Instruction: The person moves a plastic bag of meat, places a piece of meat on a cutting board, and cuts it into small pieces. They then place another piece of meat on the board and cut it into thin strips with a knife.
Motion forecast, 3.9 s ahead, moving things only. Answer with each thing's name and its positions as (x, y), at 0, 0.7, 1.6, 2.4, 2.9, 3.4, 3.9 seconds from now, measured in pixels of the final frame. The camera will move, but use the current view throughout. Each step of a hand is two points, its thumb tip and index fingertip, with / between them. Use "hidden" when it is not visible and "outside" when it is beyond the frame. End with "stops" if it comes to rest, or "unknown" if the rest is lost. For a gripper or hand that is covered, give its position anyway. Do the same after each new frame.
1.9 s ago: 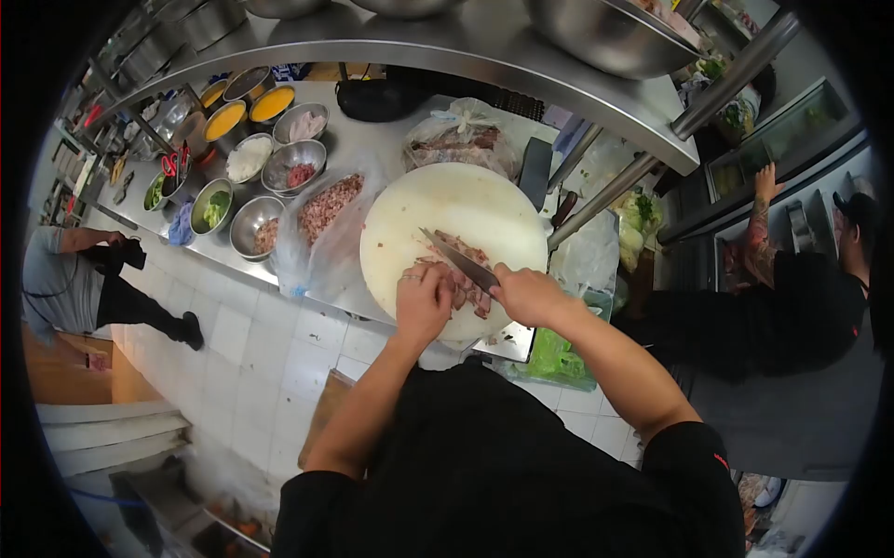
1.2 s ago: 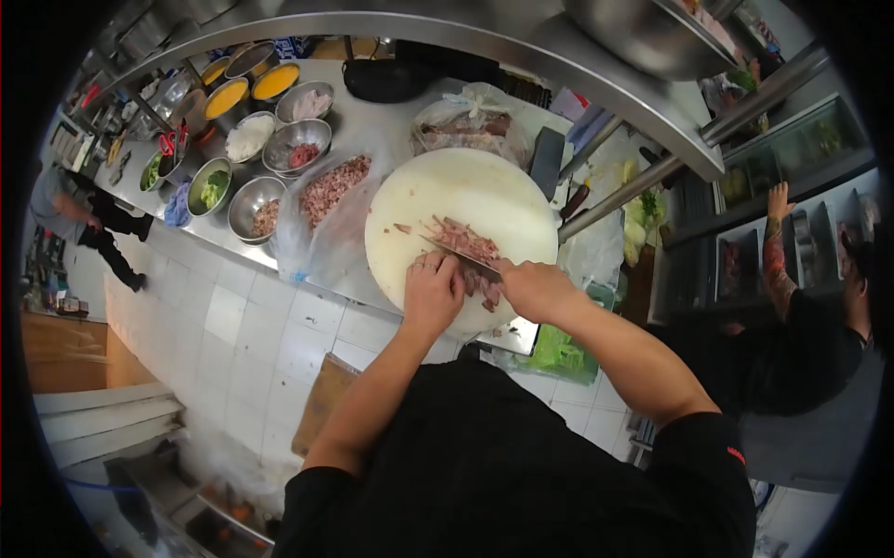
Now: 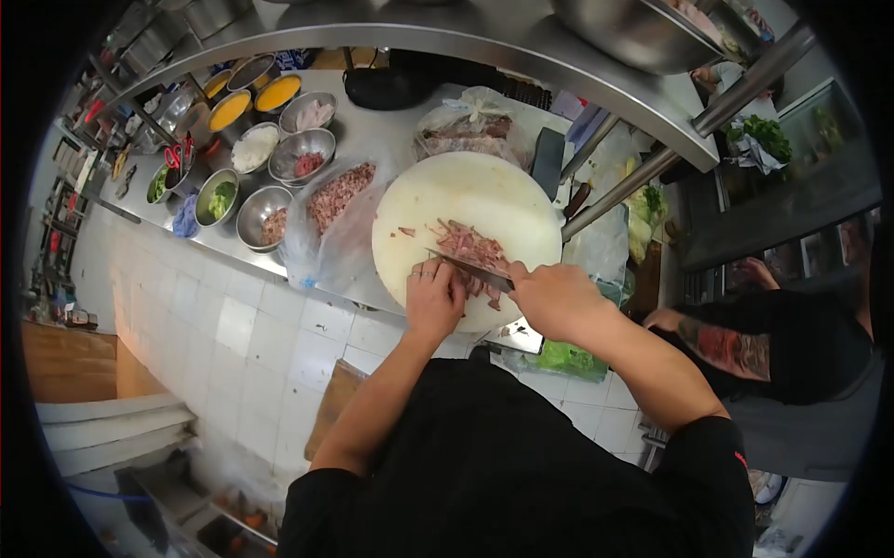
chef's knife: (482, 275) (478, 273) (468, 264) (447, 269) (443, 270) (445, 274) (437, 278)
left hand: (455, 276)/(453, 268) (451, 273)/(450, 270) (449, 278)/(448, 269) (446, 286)/(442, 277) (437, 293)/(438, 284) (432, 287)/(432, 282) (430, 289)/(429, 283)
right hand: (514, 297)/(526, 277) (509, 294)/(521, 274) (505, 278)/(510, 263) (491, 289)/(493, 276) (475, 291)/(484, 274) (480, 291)/(488, 270) (480, 283)/(482, 274)

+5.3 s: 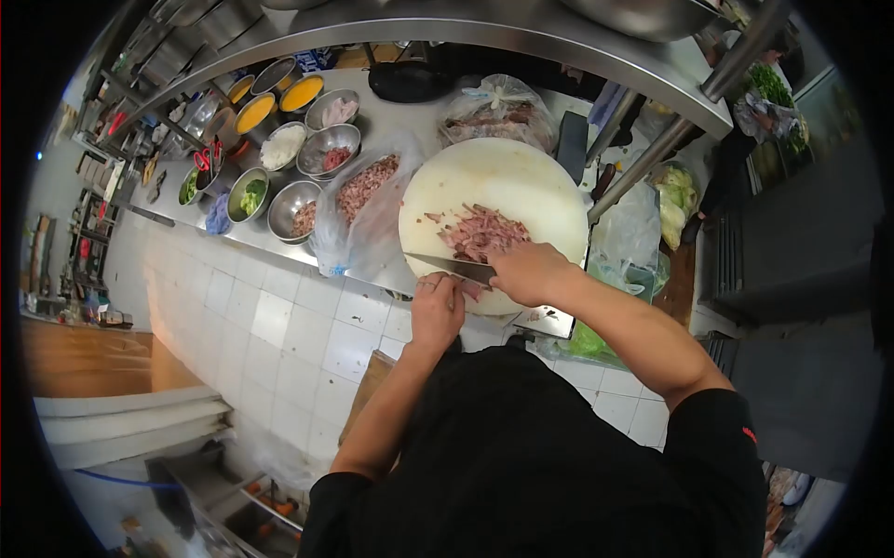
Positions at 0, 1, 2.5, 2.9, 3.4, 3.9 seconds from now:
chef's knife: (465, 269) (562, 212) (559, 259) (557, 256) (574, 252) (553, 249)
pile of cut pink meat: (482, 241) (496, 244) (495, 247) (507, 250) (517, 252) (508, 253)
left hand: (456, 286)/(456, 284) (481, 267)/(453, 178) (478, 264)/(494, 204) (509, 288)/(494, 216) (531, 262)/(528, 229) (521, 250)/(526, 231)
right hand: (496, 282)/(503, 267) (585, 243)/(592, 232) (560, 303)/(575, 301) (563, 297)/(576, 294) (587, 287)/(599, 279) (569, 277)/(581, 273)

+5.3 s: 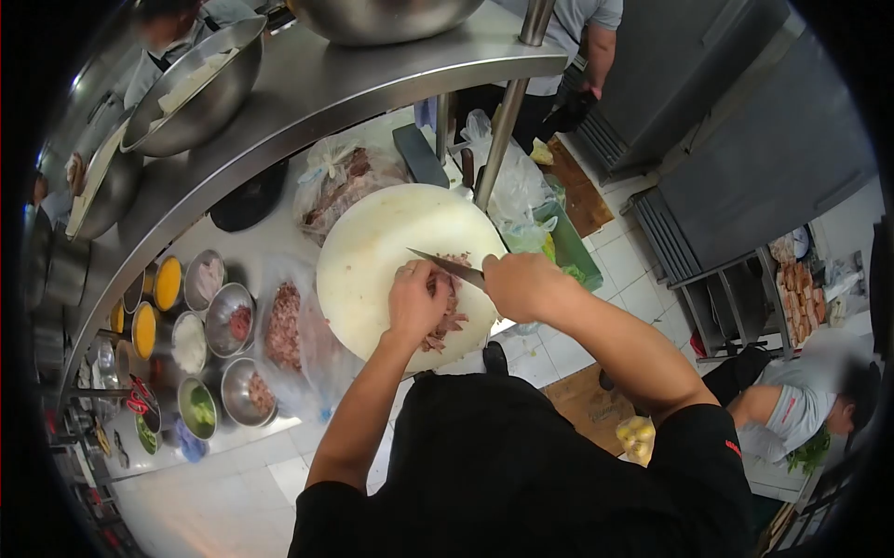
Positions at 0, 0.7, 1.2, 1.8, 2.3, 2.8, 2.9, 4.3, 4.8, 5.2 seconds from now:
chef's knife: (461, 271) (448, 281) (443, 276) (432, 282) (433, 296) (424, 286) (432, 300) (420, 276) (431, 288) (420, 294)
pile of cut pink meat: (446, 301) (442, 301) (442, 302) (439, 298) (437, 297) (436, 299) (437, 293) (425, 294) stops
left hand: (440, 276)/(435, 272) (424, 278)/(423, 274) (423, 281)/(422, 277) (419, 288)/(418, 285) (414, 295)/(414, 292) (413, 297)/(412, 294) (412, 300)/(410, 297) (446, 316)/(394, 289) (430, 315)/(424, 307) (422, 319)/(417, 312)
right hand: (502, 284)/(503, 274) (489, 300)/(489, 286) (484, 297)/(484, 279) (467, 298)/(475, 286) (462, 313)/(478, 301) (462, 292)/(466, 288) (472, 306)/(475, 296) (457, 287)/(465, 266) (464, 305)/(473, 287) (450, 312)/(460, 297)

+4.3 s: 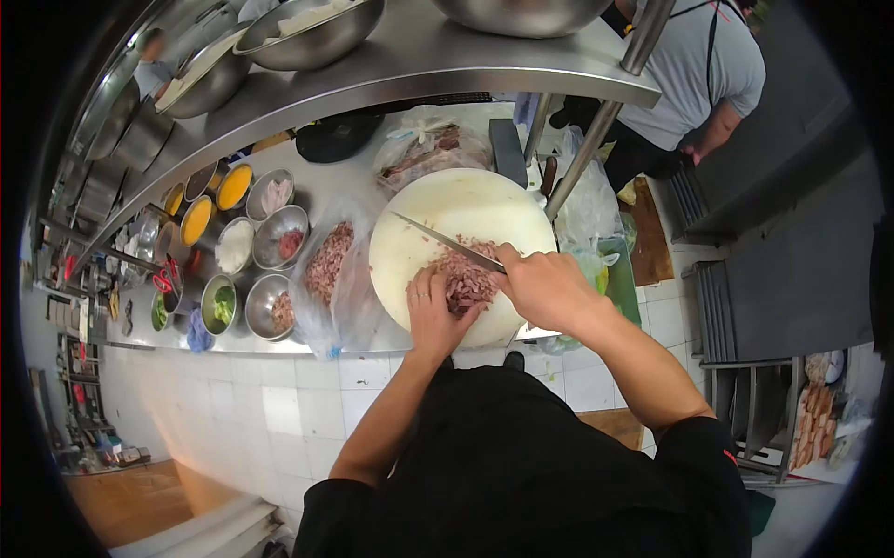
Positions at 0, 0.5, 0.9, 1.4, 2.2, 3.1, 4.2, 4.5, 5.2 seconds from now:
chef's knife: (468, 252) (474, 268) (462, 271) (449, 276) (450, 291) (471, 265) (451, 283) (446, 282) (439, 290)
left hand: (479, 302)/(441, 259) (465, 295)/(462, 286) (456, 296)/(454, 287) (445, 293)/(443, 285) (446, 298)/(445, 293) (456, 297)/(434, 272) (444, 294)/(441, 288) stops
right hand: (497, 274)/(512, 258) (498, 294)/(513, 282) (483, 296)/(498, 288) (474, 291)/(484, 282) (479, 313)/(481, 302) (509, 290)/(512, 270) (486, 306)/(492, 293) (490, 299)/(487, 288) (481, 305)/(480, 294)

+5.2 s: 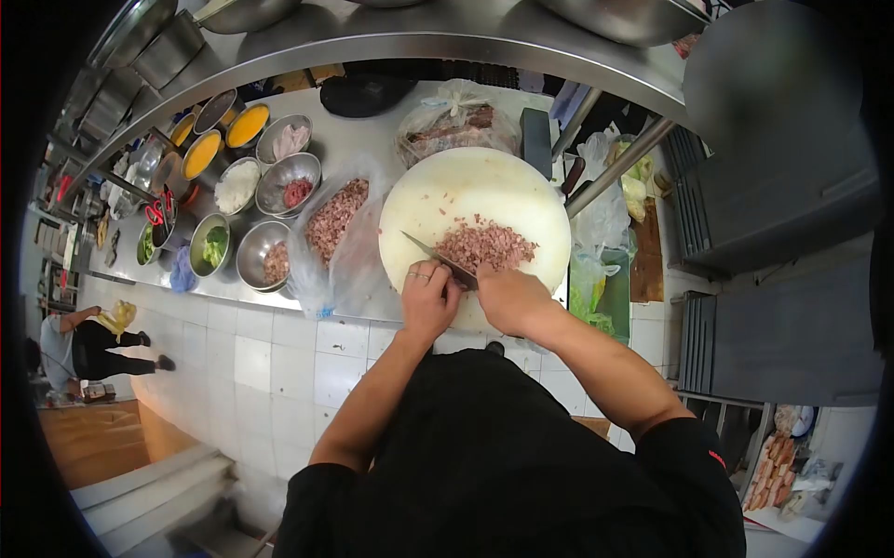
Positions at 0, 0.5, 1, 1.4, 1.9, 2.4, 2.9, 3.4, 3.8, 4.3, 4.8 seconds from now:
chef's knife: (451, 266) (477, 257) (489, 253) (481, 256) (465, 261) (470, 271) (460, 264) (449, 271) (445, 273) (442, 286) (435, 282)
left hand: (450, 276)/(448, 270) (462, 287)/(443, 257) (482, 271)/(458, 245) (464, 270)/(461, 261) (461, 270)/(459, 263) (458, 274)/(456, 270) (458, 278)/(455, 272) (450, 287)/(449, 281) (447, 294)/(447, 291) (441, 297)/(442, 297) (437, 301)/(438, 298)
right hand: (493, 289)/(492, 278) (500, 271)/(513, 267) (515, 272)/(524, 259) (513, 283)/(518, 264) (503, 280)/(501, 271) (496, 291)/(509, 278) (501, 282)/(498, 275) (488, 289)/(485, 278) (485, 292)/(484, 283) (491, 311)/(486, 297) (478, 299)/(478, 289)

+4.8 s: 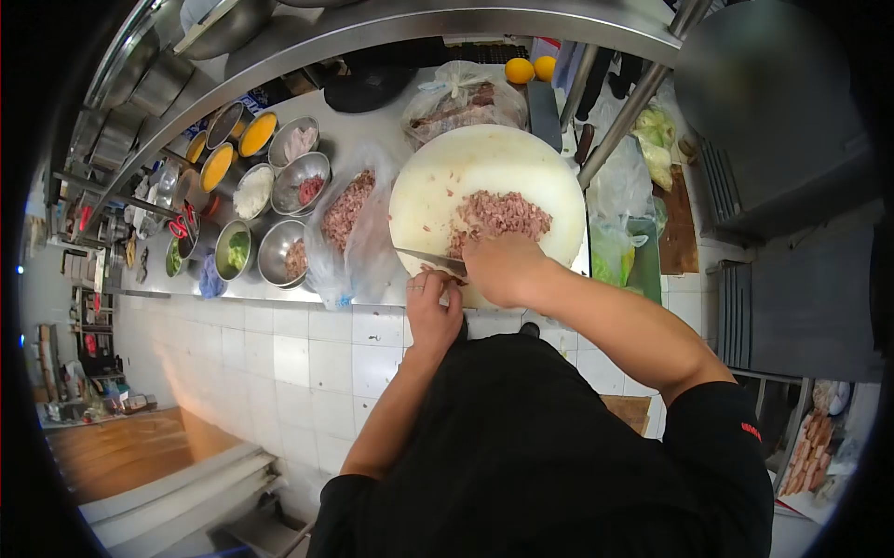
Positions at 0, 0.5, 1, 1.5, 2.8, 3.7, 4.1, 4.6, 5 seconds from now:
chef's knife: (441, 261) (451, 256) (447, 266) (502, 212) (462, 236) (456, 239) (448, 258) (469, 242) (496, 246)
left hand: (448, 281)/(448, 277) (456, 279)/(456, 273) (450, 285)/(451, 280) (464, 231)/(464, 214) (462, 264)/(457, 251) (460, 275)/(456, 266) (455, 281)/(452, 275) (455, 292)/(452, 285) (456, 290)/(453, 283)
right hand: (486, 275)/(487, 265) (502, 271)/(495, 256) (495, 279)/(494, 266) (529, 237)/(537, 222) (502, 251)/(502, 243) (500, 255)/(498, 249) (497, 262)/(496, 258) (508, 251)/(510, 245) (530, 256)/(543, 254)

